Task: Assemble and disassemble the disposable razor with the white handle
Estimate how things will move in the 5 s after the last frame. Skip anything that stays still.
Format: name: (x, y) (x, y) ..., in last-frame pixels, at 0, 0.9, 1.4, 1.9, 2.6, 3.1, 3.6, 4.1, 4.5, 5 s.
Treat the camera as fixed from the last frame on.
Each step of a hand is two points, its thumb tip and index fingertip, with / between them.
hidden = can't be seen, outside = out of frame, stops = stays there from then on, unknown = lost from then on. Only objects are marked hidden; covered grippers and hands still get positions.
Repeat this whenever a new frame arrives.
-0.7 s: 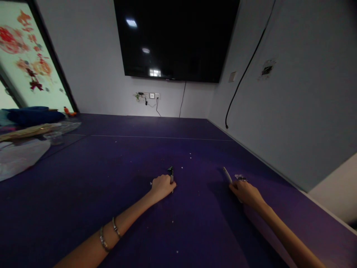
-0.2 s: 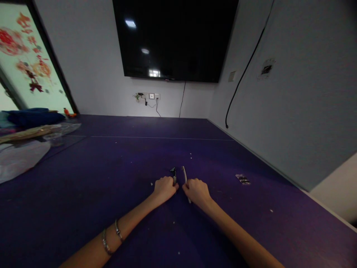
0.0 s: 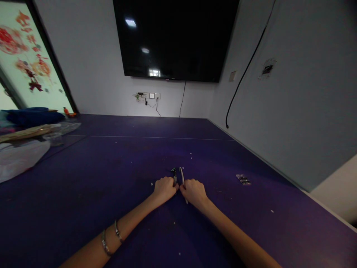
clear pack of razor cartridges: (243, 179) (244, 180) (244, 180) (242, 177) (192, 178) stops
left hand: (177, 184)/(173, 187) (162, 170)/(161, 173) (162, 173)/(162, 175) (162, 173)/(163, 175) (162, 174)/(163, 176) (165, 174)/(165, 177) (178, 183)/(173, 186) (176, 182)/(171, 186) (175, 180)/(170, 185) (160, 169)/(158, 176)
right hand: (183, 185)/(186, 189) (234, 175)/(232, 169) (250, 184)/(239, 175) (248, 181)/(240, 174) (197, 184)/(191, 174) (194, 179)/(191, 172) (182, 190)/(186, 198) (181, 192)/(183, 199) (189, 181)/(188, 179) (192, 184)/(188, 172)

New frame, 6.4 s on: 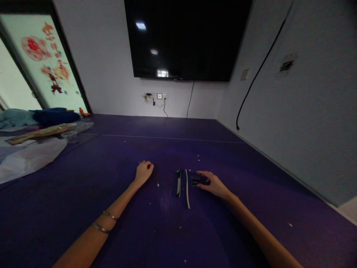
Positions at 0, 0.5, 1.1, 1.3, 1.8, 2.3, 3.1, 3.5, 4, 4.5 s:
white and black razor handle: (178, 183) (178, 183) (178, 183) (178, 183) (179, 184) (179, 184) (162, 173) (164, 175) (165, 175) (170, 166)
left hand: (152, 164)/(152, 167) (150, 166)/(148, 162) (150, 166)/(148, 162) (150, 166)/(147, 162) (182, 180)/(176, 182) (182, 178)/(179, 182) (165, 166)/(167, 170) (169, 165)/(168, 173) (171, 166)/(167, 174) (172, 161)/(176, 164)
right hand: (199, 184)/(196, 172) (217, 176)/(215, 171) stops

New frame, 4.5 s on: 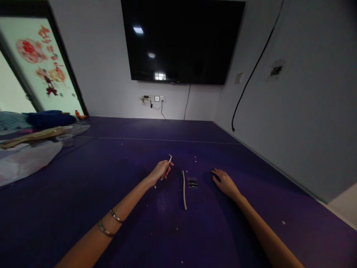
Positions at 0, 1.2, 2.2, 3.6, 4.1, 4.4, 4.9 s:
white and black razor handle: (167, 167) (176, 175) (176, 176) (175, 179) (178, 179) stops
white toothbrush: (184, 190) (187, 179) (198, 175) (196, 176) (201, 172) (200, 173) (201, 178)
left hand: (169, 163)/(173, 166) (181, 176)/(178, 175) (183, 180)/(179, 178) (184, 182)/(181, 181) stops
right hand: (213, 177)/(211, 172) (189, 184)/(190, 191) (206, 174)/(200, 172) (205, 176)/(199, 173) (207, 173)/(201, 171) (206, 175)/(200, 171) (207, 177)/(201, 175)

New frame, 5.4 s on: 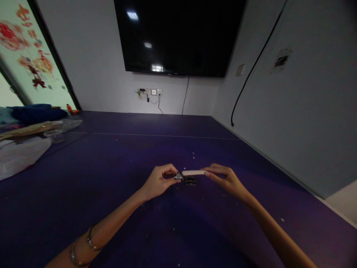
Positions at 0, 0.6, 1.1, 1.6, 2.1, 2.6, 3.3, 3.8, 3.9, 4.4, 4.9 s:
white and black razor handle: (175, 177) (176, 178) (177, 181) (175, 183) (177, 182) (177, 180) (175, 175) (170, 168) (170, 167) (170, 164) (172, 166)
white toothbrush: (201, 172) (199, 176) (199, 174) (197, 176) (201, 174) (203, 175) (204, 162) (199, 167) (197, 172) (191, 191) (192, 187)
left hand: (181, 181)/(180, 178) (182, 182)/(181, 179) (182, 184)/(181, 181) (183, 183)/(182, 182) (183, 183)/(182, 181) (183, 182)/(181, 180) (180, 178)/(177, 177) (170, 166)/(176, 168) (170, 165)/(176, 169) (171, 166)/(174, 172) (172, 166)/(176, 174)
right hand: (207, 175)/(200, 172) (206, 176)/(199, 173) (206, 176)/(199, 171) (205, 177)/(198, 172) (208, 176)/(200, 171) (210, 175)/(202, 172) (210, 168)/(204, 168) (202, 169)/(195, 176) (199, 173)/(192, 181) (195, 190)/(190, 200) (194, 191)/(188, 201)

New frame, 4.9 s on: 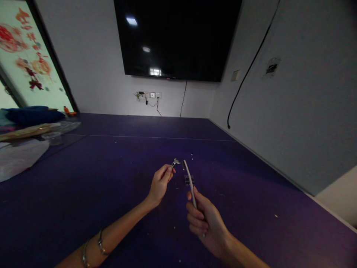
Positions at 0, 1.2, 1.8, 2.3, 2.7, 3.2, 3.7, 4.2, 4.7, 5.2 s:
white and black razor handle: (172, 167) (174, 169) (175, 170) (175, 170) (176, 173) (178, 174) (178, 177) (179, 190) (179, 189) (179, 181)
white toothbrush: (191, 186) (190, 191) (186, 198) (181, 205) (207, 159) (200, 168) (196, 174) stops
left hand: (172, 167)/(175, 174) (174, 169)/(177, 176) (175, 170)/(177, 178) (175, 169)/(176, 178) (177, 173)/(181, 177) (178, 173)/(182, 178) (178, 173)/(182, 180) (182, 176)/(188, 188) (181, 176)/(187, 187) (185, 182)/(186, 186)
right hand: (193, 189)/(188, 200) (191, 194)/(186, 205) (188, 196)/(183, 208) (183, 203)/(179, 219) (205, 168)/(202, 172) (203, 168)/(203, 175) (199, 173)/(198, 178) stops

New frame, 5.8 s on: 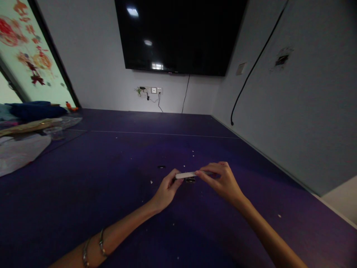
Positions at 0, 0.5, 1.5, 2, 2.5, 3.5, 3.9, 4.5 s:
white and black razor handle: (175, 179) (176, 176) (173, 171) (176, 174) (175, 173) (175, 173) (175, 171) (175, 174)
white toothbrush: (195, 174) (199, 171) (188, 191) (188, 187) (185, 195) (187, 193) (201, 173) (200, 175)
right hand: (198, 172)/(198, 174) (202, 171)/(201, 174) (190, 195)/(184, 204) (189, 195)/(185, 205) (189, 198)/(183, 209) (190, 198)/(182, 204) (202, 178)/(193, 179) (202, 176)/(207, 184)

